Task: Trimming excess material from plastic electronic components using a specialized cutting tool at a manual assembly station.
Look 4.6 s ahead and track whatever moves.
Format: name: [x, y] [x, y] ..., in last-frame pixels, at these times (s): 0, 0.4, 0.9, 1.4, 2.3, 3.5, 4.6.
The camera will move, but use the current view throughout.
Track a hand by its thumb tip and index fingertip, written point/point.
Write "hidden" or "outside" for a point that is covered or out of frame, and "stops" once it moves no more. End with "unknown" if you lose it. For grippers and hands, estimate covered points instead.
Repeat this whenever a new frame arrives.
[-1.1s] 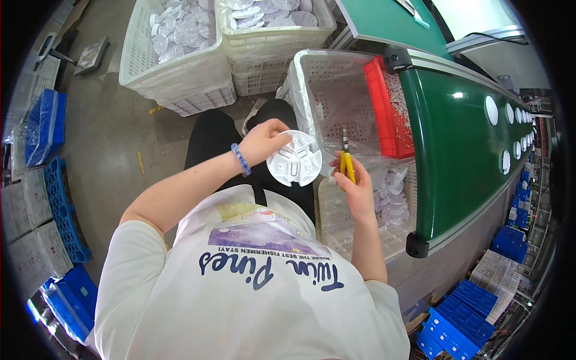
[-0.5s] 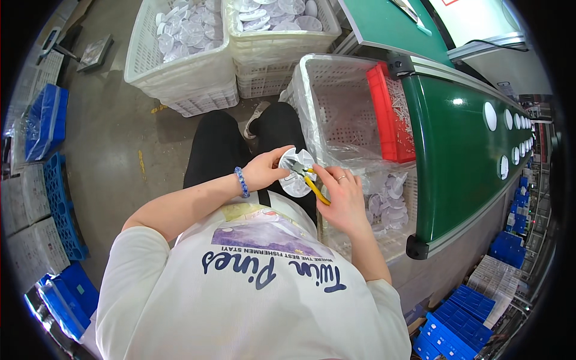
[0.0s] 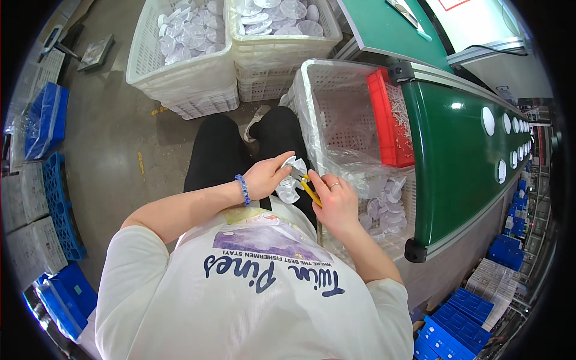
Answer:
yellow-handled cutting pliers: [306, 184] [306, 187] [303, 187] [303, 187] [331, 182] [393, 196] [380, 212]
bunch of white plastic covers: [385, 207] [385, 207] [385, 207] [385, 207] [385, 207] [378, 202] [346, 220]
left hand: [289, 171]/[293, 152] [288, 174]/[293, 156] [285, 174]/[291, 157] [285, 171]/[290, 157] [206, 43]/[213, 41] [203, 134]/[207, 136] [197, 143]/[201, 145]
right hand: [320, 201]/[314, 175] [321, 202]/[316, 176] [315, 201]/[311, 177] [313, 199]/[310, 178] [323, 192]/[335, 174] [390, 200]/[395, 195] [375, 214]/[379, 211]

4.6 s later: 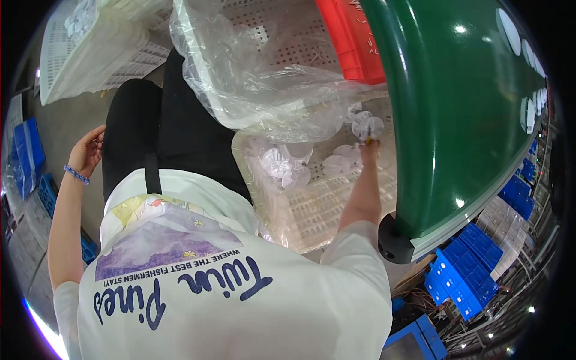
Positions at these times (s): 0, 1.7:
bunch of white plastic covers: [324, 155] [301, 153]
left hand: [97, 130]/[105, 128] [190, 117]/[201, 108]
right hand: [363, 145]/[368, 140] [340, 150]/[345, 149]

